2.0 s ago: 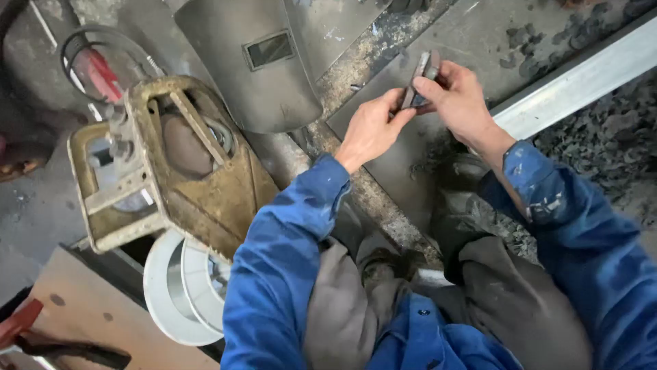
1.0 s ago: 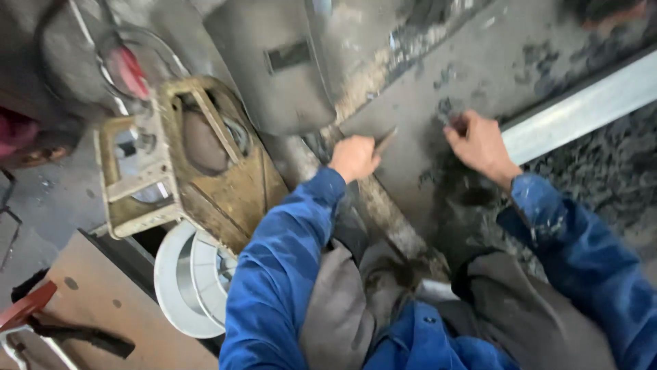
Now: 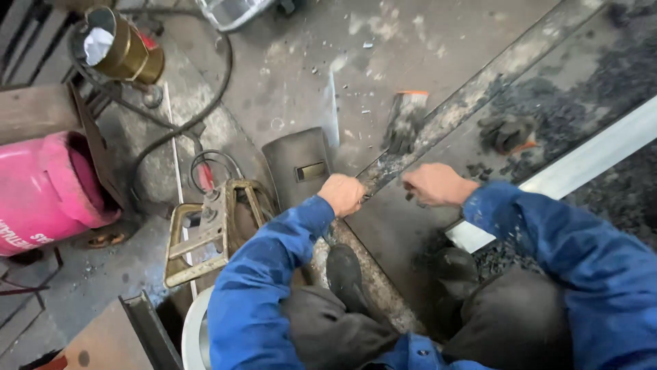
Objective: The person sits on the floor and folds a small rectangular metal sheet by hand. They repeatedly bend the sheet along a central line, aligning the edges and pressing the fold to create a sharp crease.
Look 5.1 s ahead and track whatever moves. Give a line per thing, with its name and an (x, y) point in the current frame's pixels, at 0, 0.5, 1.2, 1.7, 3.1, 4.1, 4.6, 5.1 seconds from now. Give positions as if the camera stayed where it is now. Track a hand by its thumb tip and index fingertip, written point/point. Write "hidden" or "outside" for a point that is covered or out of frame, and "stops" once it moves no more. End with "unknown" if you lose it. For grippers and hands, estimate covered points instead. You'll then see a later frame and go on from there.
small flat metal plate: (365, 195) (391, 173) (371, 151) (397, 180) (391, 132) (414, 174) (413, 173) (409, 170)
small flat metal plate: (409, 187) (413, 177) (415, 161) (416, 145) (430, 165) (426, 157) (425, 159) (424, 149)
left hand: (358, 205)/(354, 201) (386, 175)/(381, 168) (378, 153)/(375, 152) (397, 153)/(412, 159) (387, 143)/(395, 131) (417, 173)/(415, 157) (416, 173)/(416, 164) (410, 169)/(409, 160)
right hand: (409, 193)/(412, 186) (422, 175)/(429, 169) (452, 129)/(455, 133) (433, 128)/(426, 143) (418, 165)/(434, 153) (430, 142)/(431, 133) (423, 154)/(426, 142) (432, 144)/(425, 141)

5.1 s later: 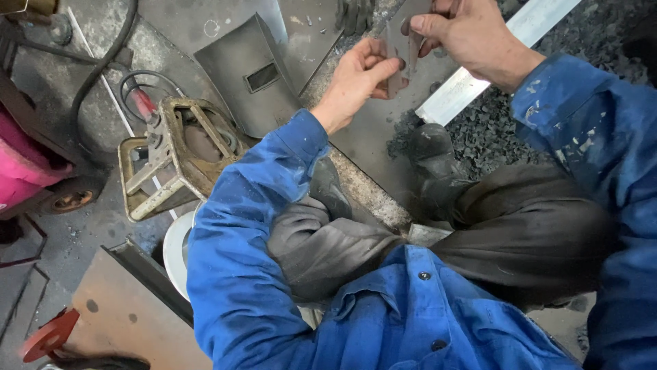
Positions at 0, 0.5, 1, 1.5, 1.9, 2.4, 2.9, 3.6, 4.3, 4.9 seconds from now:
small flat metal plate: (393, 64) (395, 64) (396, 68) (397, 69) (398, 71) (399, 72) (399, 77) (387, 83) (384, 75) (384, 65)
small flat metal plate: (409, 31) (405, 36) (405, 39) (406, 43) (406, 44) (407, 41) (407, 48) (395, 49) (390, 38) (393, 25)
left hand: (394, 59)/(393, 53) (397, 60)/(398, 53) (400, 66)/(397, 63) (399, 66)/(400, 65) (398, 63)/(401, 61) (397, 65)/(394, 58) (399, 71)/(395, 66) (390, 71)/(391, 66) (391, 59)/(387, 50) (387, 50)/(391, 45)
right hand: (417, 21)/(409, 20) (403, 32)/(411, 18) (401, 39)/(410, 17) (400, 40)/(408, 17) (401, 41)/(409, 14) (402, 42)/(408, 13) (399, 52)/(408, 21) (391, 42)/(393, 23) (389, 38)/(403, 43) (389, 33)/(393, 43)

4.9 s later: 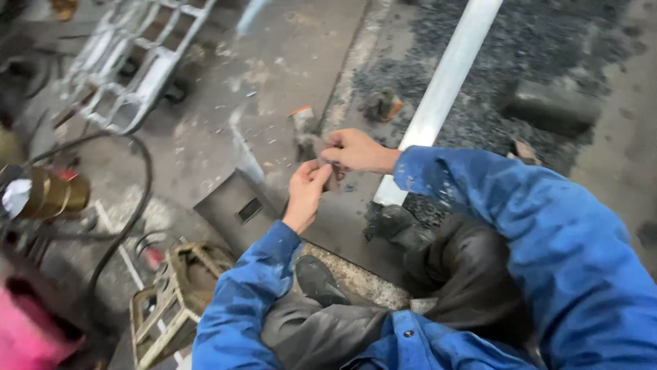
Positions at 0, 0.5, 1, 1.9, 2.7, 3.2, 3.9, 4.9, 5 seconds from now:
small flat metal plate: (328, 175) (333, 184) (335, 185) (334, 187) (325, 170) (320, 165) (333, 174) (323, 169) (321, 167)
small flat metal plate: (324, 150) (328, 156) (329, 164) (333, 161) hidden hidden hidden (322, 153) (324, 155)
left hand: (327, 165)/(329, 161) (340, 176)/(337, 173) (333, 178)/(337, 172) (334, 176)/(338, 172) (339, 176)/(339, 171) (337, 177)/(343, 178) (338, 171)/(343, 170) (318, 158)/(325, 149) (314, 156)/(321, 148)
right hand: (323, 155)/(329, 160) (328, 158)/(339, 158) (327, 170)/(331, 163) (330, 172)/(345, 163) (329, 171)/(338, 162) (323, 171)/(335, 167) (326, 161)/(343, 157) (327, 154)/(333, 155) (325, 154)/(333, 154)

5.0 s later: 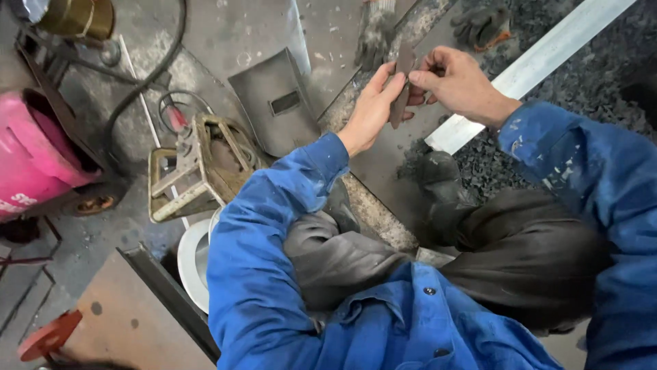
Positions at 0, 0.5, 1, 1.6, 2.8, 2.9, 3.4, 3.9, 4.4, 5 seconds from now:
small flat metal plate: (399, 90) (401, 90) (413, 96) (408, 85) (411, 88) (411, 88) (412, 86) (421, 96) (415, 90) (415, 88)
small flat metal plate: (410, 77) (417, 79) (419, 79) (421, 97) (421, 101) (422, 102) (420, 102) (431, 79) (427, 86) (428, 86)
left hand: (400, 74)/(408, 66) (399, 76)/(410, 71) (409, 90)/(414, 76) (410, 91)/(409, 77) (410, 88)/(409, 75) (410, 87)/(410, 75) (409, 87)/(407, 68) (418, 91)/(422, 86) (415, 90)/(422, 95) (417, 90)/(424, 89)
right hand: (413, 77)/(420, 80) (416, 74)/(421, 76) (419, 80)/(423, 82) (421, 72)/(420, 73) (420, 73)/(421, 78) (420, 73)/(421, 76) (417, 79)/(422, 84) (429, 65)/(435, 74) stops

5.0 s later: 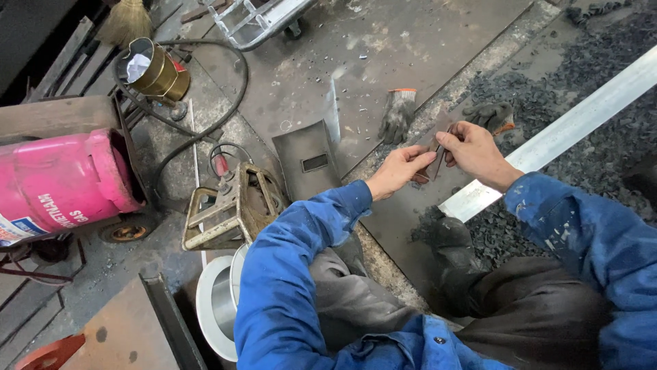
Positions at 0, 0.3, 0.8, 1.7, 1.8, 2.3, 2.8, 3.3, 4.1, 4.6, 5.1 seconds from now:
small flat metal plate: (429, 154) (433, 151) (426, 146) (430, 151) (429, 151) (428, 160) (426, 164) (423, 160) (423, 163) (422, 166) (414, 160)
small flat metal plate: (440, 153) (445, 143) (432, 139) (439, 137) (438, 137) (436, 142) (436, 146) (432, 146) (434, 149) (438, 146) (425, 152)
left hand: (431, 155)/(437, 156) (435, 160)/(432, 149) (429, 157)/(428, 148) (428, 161)/(429, 151) (427, 160)/(429, 153) (429, 162)/(433, 161) (432, 163)/(436, 163) (428, 164)/(426, 154) (426, 163)/(428, 156) (425, 160)/(427, 151) (421, 154)/(428, 146)
right hand: (439, 135)/(443, 143) (440, 135)/(445, 143) (427, 152)/(432, 147) (424, 155)/(445, 150) (425, 154)/(442, 152) (429, 150)/(432, 147) (428, 148)/(440, 152) (424, 152)/(423, 150) (425, 154)/(427, 154) (424, 148)/(434, 152) (426, 147)/(430, 153)

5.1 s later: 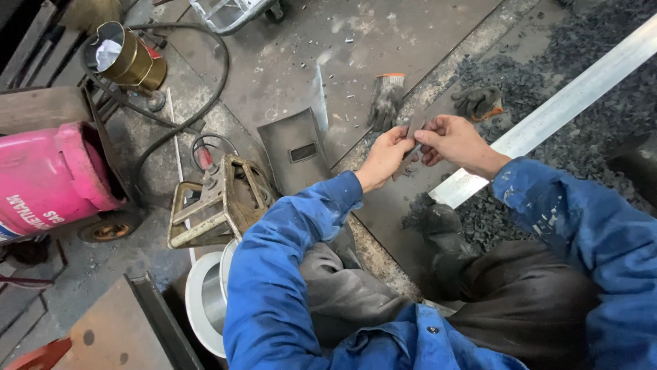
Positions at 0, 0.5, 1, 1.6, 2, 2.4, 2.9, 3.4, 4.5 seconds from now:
small flat metal plate: (407, 147) (406, 125) (406, 135) (407, 127) (408, 126) (408, 126) (408, 126) (403, 127) (415, 133)
small flat metal plate: (418, 139) (434, 118) (404, 121) (423, 122) (424, 125) (424, 125) (424, 128) (440, 111) (437, 152)
left hand: (414, 140)/(420, 133) (405, 137)/(409, 132) (405, 139)/(404, 128) (417, 137)/(417, 129) (419, 137)/(418, 129) (418, 139)/(416, 130) (417, 137)/(417, 130) (411, 133)/(410, 128) (415, 137)/(420, 139)
right hand: (419, 134)/(423, 139) (454, 101)/(459, 103) (429, 145)/(422, 138) (428, 142)/(425, 134) (428, 145)/(424, 137) (427, 147)/(423, 138) (426, 149)/(423, 140) (442, 133)/(446, 126) (428, 141)/(433, 143)

